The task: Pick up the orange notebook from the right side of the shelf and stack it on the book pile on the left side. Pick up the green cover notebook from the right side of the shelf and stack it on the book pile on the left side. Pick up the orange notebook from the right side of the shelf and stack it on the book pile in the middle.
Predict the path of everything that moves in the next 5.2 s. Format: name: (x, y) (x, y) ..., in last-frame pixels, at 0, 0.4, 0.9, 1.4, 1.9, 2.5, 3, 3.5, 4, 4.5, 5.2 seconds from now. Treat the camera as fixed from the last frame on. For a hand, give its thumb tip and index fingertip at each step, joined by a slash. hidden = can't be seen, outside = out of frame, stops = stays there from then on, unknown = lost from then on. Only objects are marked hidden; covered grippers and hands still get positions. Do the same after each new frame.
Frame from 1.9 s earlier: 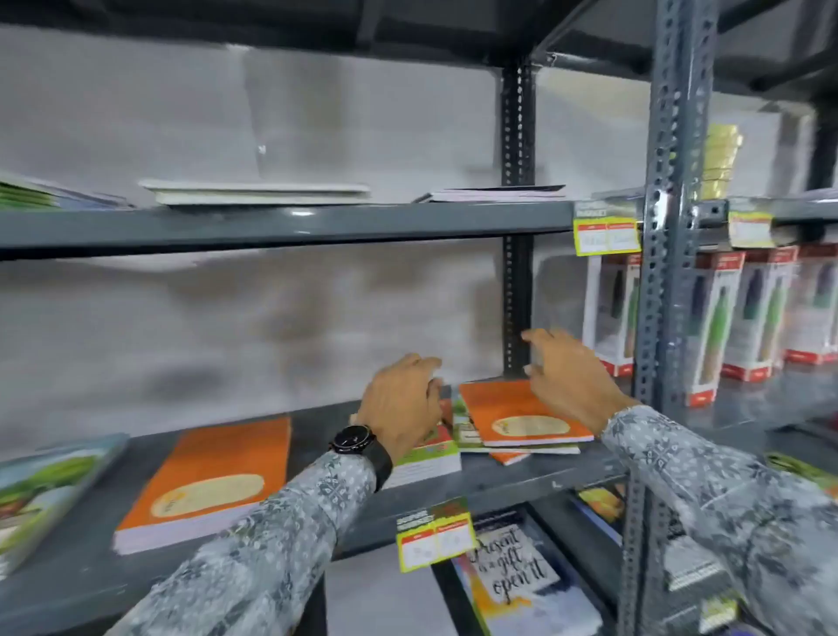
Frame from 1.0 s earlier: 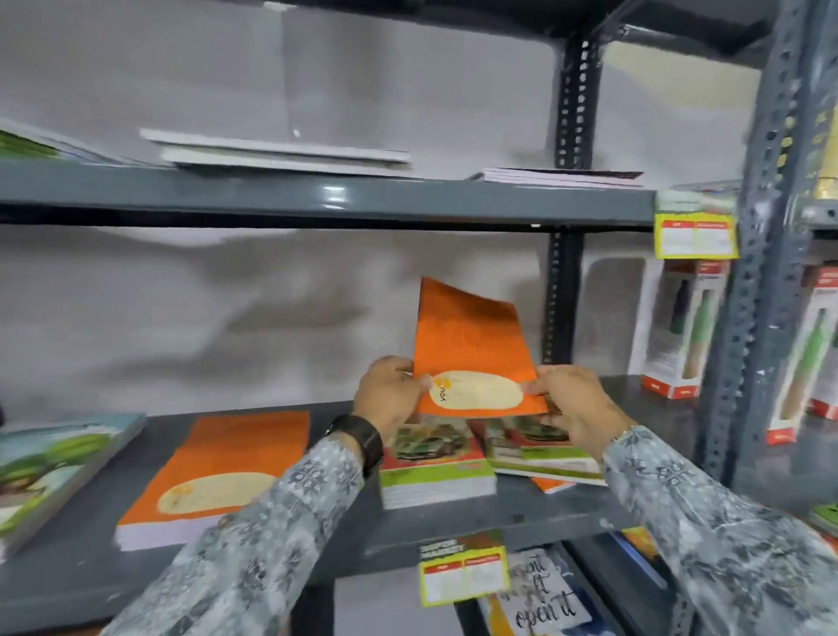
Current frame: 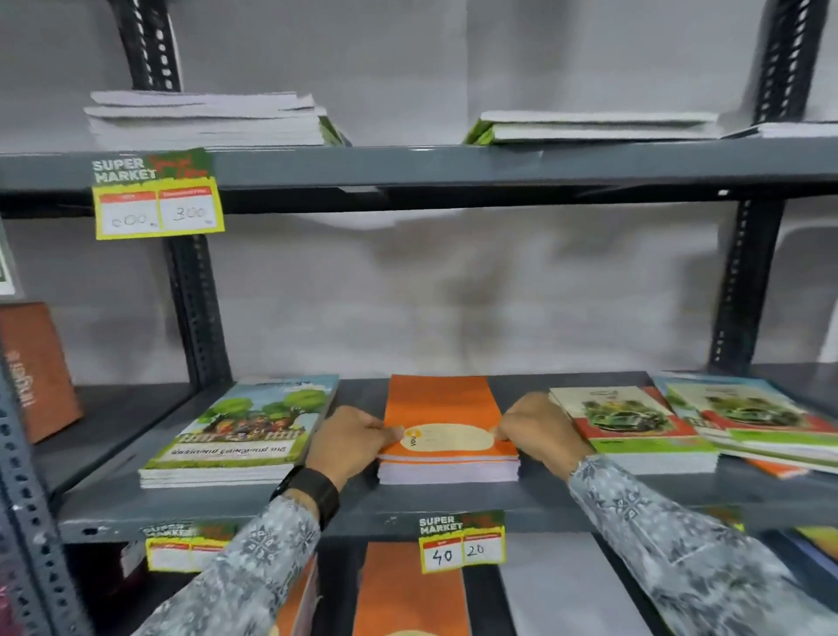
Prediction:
green car cover notebook: (746, 409) (746, 409) (768, 409) (769, 391) (630, 396) (628, 414) stops
notebook with trees and children cover: (773, 447) (773, 447) (773, 447) (773, 447) (773, 447) (759, 417) (772, 414) (545, 331) (272, 381) (268, 418) (237, 416)
left hand: (406, 429)/(393, 449) (570, 352)/(559, 346) (759, 408)/(720, 412) (752, 407)/(728, 408) (622, 408)/(620, 419) (741, 405)/(715, 418) (734, 405)/(718, 402) (504, 370)/(503, 342) (179, 400)/(173, 389) (196, 408)/(188, 399) (708, 378)/(691, 387)
right hand: (497, 440)/(518, 437) (636, 359)/(632, 343) (830, 430)/outside (823, 407)/outside (670, 415)/(722, 428) (814, 426)/(834, 420) outside (619, 385)/(619, 365) (308, 423)/(311, 407) (312, 412)/(316, 400) (747, 368)/(739, 359)

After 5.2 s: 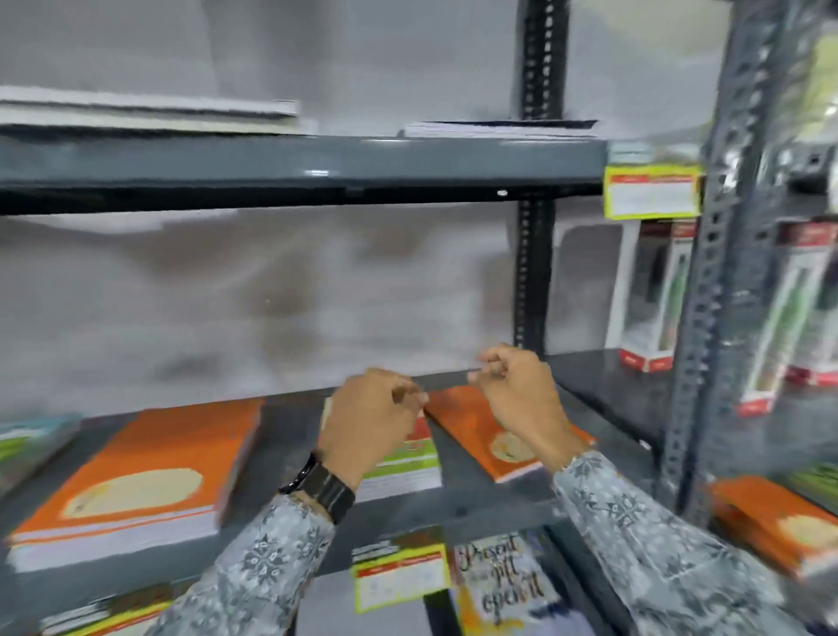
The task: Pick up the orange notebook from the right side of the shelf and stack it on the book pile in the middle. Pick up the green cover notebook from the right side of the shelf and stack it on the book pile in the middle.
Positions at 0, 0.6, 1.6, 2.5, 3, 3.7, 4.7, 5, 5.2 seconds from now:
orange notebook: (484, 428) (520, 419) (139, 429) (158, 457) stops
left hand: (422, 393)/(417, 401) (492, 438)/(477, 444) (52, 457)/(62, 470) (338, 472)/(327, 423) (338, 481)/(327, 448) (335, 482)/(326, 456) (30, 536)/(40, 479) (25, 536)/(32, 495) (19, 532)/(29, 497)
right hand: (473, 375)/(471, 366) (577, 436)/(576, 429) (198, 441)/(211, 455) (411, 444)/(414, 431) (423, 474)/(423, 448) (426, 471)/(427, 446) (181, 516)/(203, 473) (187, 510)/(206, 482) (186, 509)/(210, 485)

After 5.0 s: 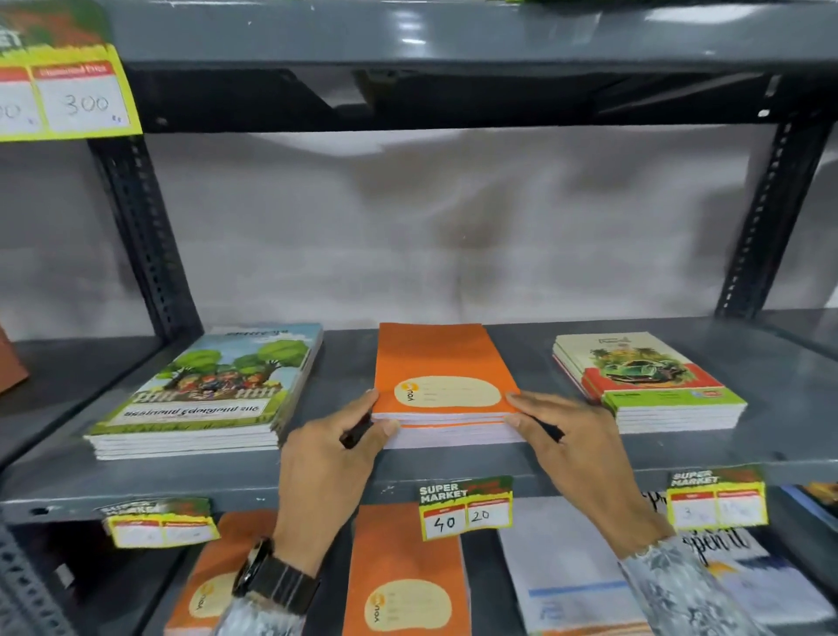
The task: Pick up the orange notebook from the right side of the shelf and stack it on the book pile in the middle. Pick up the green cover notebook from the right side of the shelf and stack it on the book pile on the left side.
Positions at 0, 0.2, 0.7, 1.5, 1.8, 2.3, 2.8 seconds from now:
left hand: (390, 420)/(375, 387) (388, 416)/(376, 388) (381, 414)/(372, 396) (384, 417)/(375, 398) (384, 416)/(373, 400) (119, 418)/(105, 376) (116, 431)/(116, 395)
right hand: (512, 416)/(510, 394) (516, 415)/(516, 397) (516, 419)/(520, 400) (517, 421)/(521, 405) (517, 423)/(522, 409) (284, 414)/(286, 401) (247, 433)/(261, 407)

